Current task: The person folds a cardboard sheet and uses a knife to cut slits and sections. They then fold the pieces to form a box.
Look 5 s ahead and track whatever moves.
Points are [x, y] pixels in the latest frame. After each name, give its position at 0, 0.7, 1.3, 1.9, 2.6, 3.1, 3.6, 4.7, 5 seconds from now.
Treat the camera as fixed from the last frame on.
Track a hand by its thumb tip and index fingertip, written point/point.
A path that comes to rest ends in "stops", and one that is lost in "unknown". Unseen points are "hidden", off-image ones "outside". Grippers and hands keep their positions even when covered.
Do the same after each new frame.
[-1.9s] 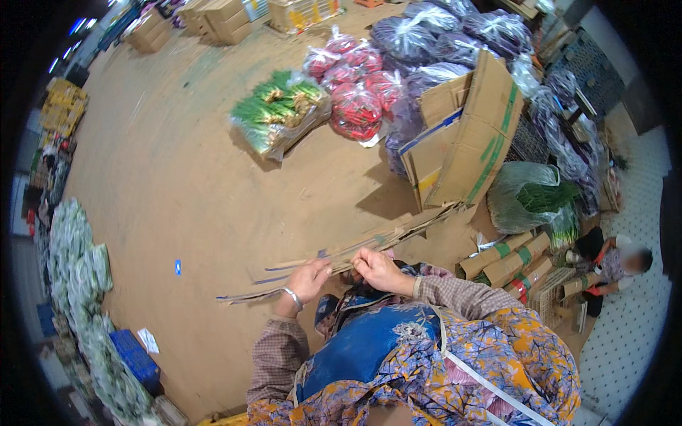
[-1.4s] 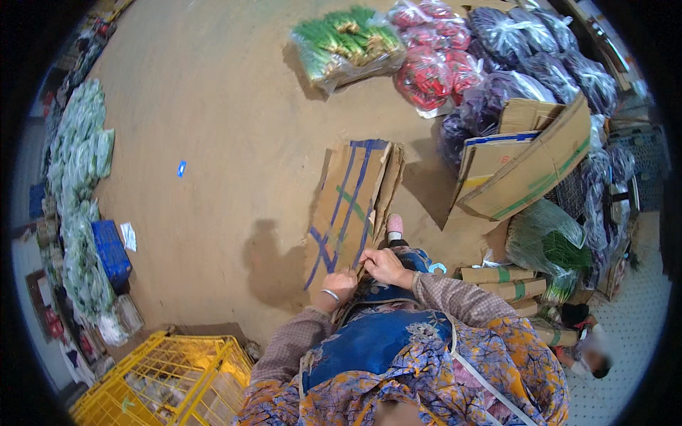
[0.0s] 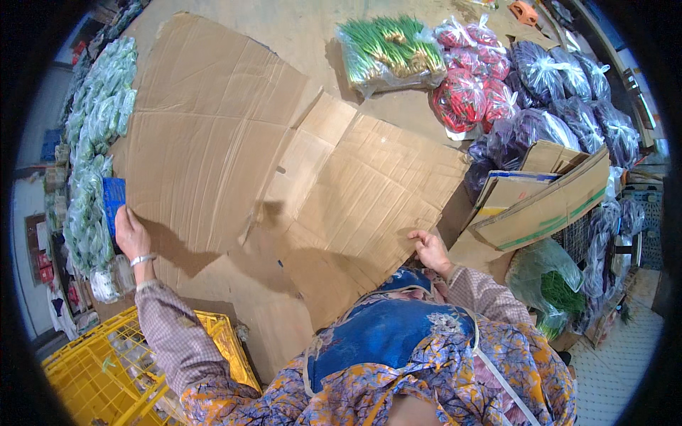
large flattened cardboard box with blue tape: [293, 176] [252, 133] [238, 49] outside outside outside outside outside outside
left hand: [128, 210]/[124, 206] [104, 238]/[100, 237] [109, 112]/[107, 121] outside outside outside outside outside outside
right hand: [418, 244]/[410, 238] [374, 183]/[365, 178] [320, 90]/[314, 95] [304, 26]/[303, 29] outside outside outside unknown

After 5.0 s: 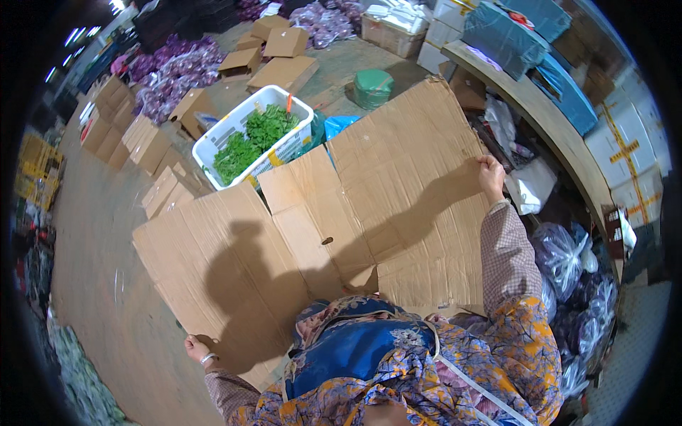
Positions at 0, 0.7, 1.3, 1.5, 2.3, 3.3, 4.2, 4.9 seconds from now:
large flattened cardboard box with blue tape: [320, 234] [328, 247] [324, 251] [321, 253] [317, 256] [314, 264] [319, 261] [325, 255]
left hand: [188, 334]/[194, 336] [247, 316]/[245, 314] [244, 311]/[242, 310] [241, 311]/[238, 310] [251, 304]/[248, 304] [242, 339]/[240, 336] [247, 342]/[245, 339] [249, 351]/[247, 350]
right hand: [485, 163]/[480, 159] [463, 190]/[465, 179] [443, 224]/[445, 217] [431, 223]/[431, 216] [427, 235]/[430, 224] [448, 244]/[453, 231] [448, 242]/[454, 228] [457, 227]/[460, 220]

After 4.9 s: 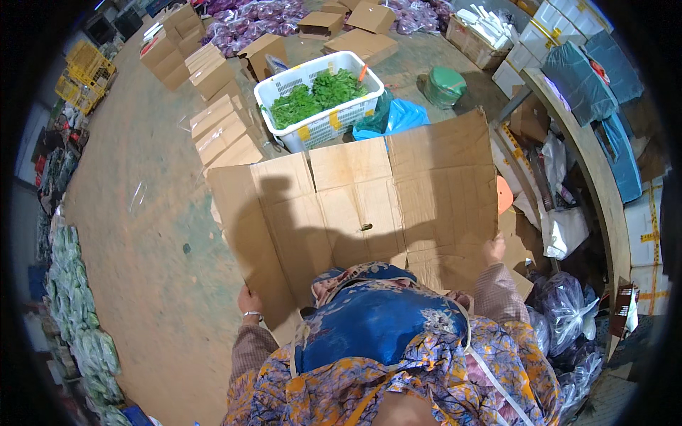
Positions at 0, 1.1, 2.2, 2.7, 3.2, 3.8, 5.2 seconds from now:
large flattened cardboard box with blue tape: [360, 219] [364, 211] [360, 212] [352, 214] [367, 206] [356, 218] [364, 215]
left hand: [250, 290]/[248, 290] [232, 351]/[222, 345] [272, 308]/[266, 312] [328, 241]/[320, 232] [367, 218]/[361, 209] [354, 226]/[349, 220] [352, 165]/[343, 159]
right hand: [490, 238]/[494, 233] [486, 185]/[489, 179] [424, 202]/[424, 186] [400, 214]/[403, 198] [407, 209]/[412, 200] [399, 222]/[403, 211] [498, 258]/[499, 253]

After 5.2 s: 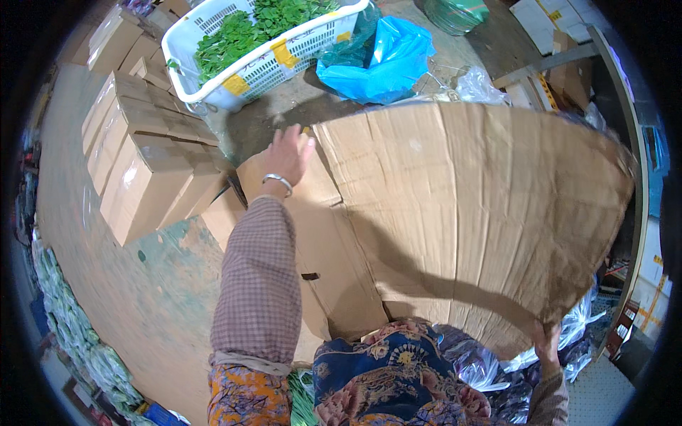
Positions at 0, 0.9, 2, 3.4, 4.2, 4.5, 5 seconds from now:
large flattened cardboard box with blue tape: [341, 256] [364, 266] [338, 295] [366, 276] [367, 272] [371, 275] [367, 284]
knife with yellow wooden handle: hidden [351, 195] [389, 192] [412, 285] [400, 269] [398, 263] [390, 271]
left hand: [315, 144]/[299, 131] [311, 253]/[308, 248] [405, 287]/[387, 261] [346, 263]/[323, 254] [351, 262]/[327, 255] [352, 262]/[334, 253] [355, 268]/[339, 262]
right hand: [535, 324]/[537, 313] [547, 310]/[552, 305] [413, 197]/[416, 196] [429, 304]/[434, 280] [407, 283]/[411, 263] [405, 273]/[409, 267] [403, 282]/[406, 280]

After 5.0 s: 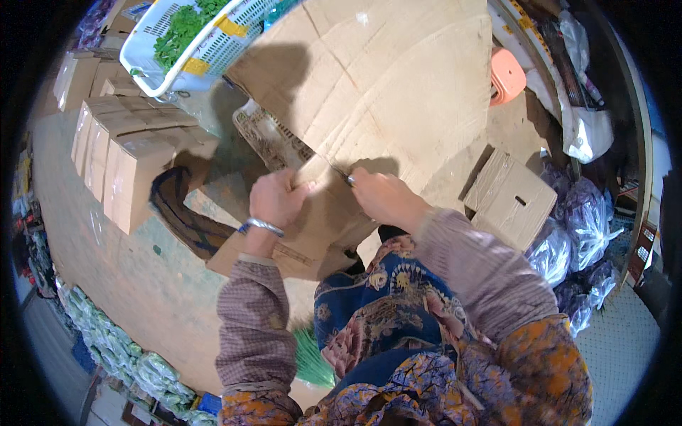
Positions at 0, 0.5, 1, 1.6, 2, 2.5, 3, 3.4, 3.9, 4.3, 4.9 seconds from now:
large flattened cardboard box with blue tape: [330, 197] [345, 205] [316, 143] [320, 160] [327, 147] [325, 158] [319, 166] [326, 148] [303, 133] [305, 117] [317, 91]
knife with yellow wooden handle: [345, 176] [374, 192] [346, 110] [357, 141] [357, 137] [392, 155] [491, 224] [455, 166] [437, 148] [464, 142] [480, 152]
left hand: [312, 182]/[300, 182] [318, 192]/[307, 187] [268, 108]/[257, 107] [274, 133]/[269, 124] [278, 128]/[272, 122] [292, 117]/[280, 119] [265, 119]/[256, 122] [268, 115]/[261, 104] [398, 202]/[376, 167] [373, 208]/[362, 177] [357, 111]/[353, 121]
right hand: [369, 189]/[374, 187] [385, 203]/[389, 202] [368, 119]/[368, 114] [380, 151]/[384, 150] [378, 151]/[382, 150] [410, 167]/[415, 162] [498, 231]/[501, 223] [444, 185]/[448, 185] [419, 170]/[426, 167] [432, 161]/[441, 157] [453, 169]/[460, 166]

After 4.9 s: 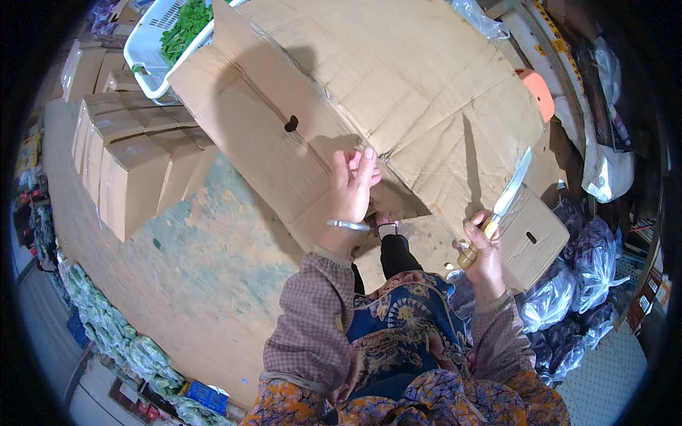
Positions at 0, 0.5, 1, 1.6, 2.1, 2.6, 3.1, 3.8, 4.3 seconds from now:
large flattened cardboard box with blue tape: [320, 117] [347, 139] [334, 163] [333, 177] [351, 180] [320, 154] [315, 155] [324, 155] [362, 198]
knife with yellow wooden handle: [501, 210] [509, 232] [468, 218] [402, 210] [385, 174] [382, 190] [412, 213] [395, 183] [391, 185]
left hand: [365, 147]/[360, 157] [311, 105]/[318, 98] [301, 136]/[301, 131] [316, 131]/[315, 125] [336, 158]/[333, 163] [356, 170]/[358, 168] [368, 167]/[369, 173] [366, 186]/[370, 189] [359, 179]/[362, 180]
right hand: [467, 226]/[476, 222] [479, 253]/[489, 249] [469, 239]/[477, 220] [416, 232]/[422, 225] [396, 194]/[405, 193] [392, 211]/[402, 209] [418, 225]/[425, 221] [404, 197]/[415, 199] [401, 203]/[408, 201]

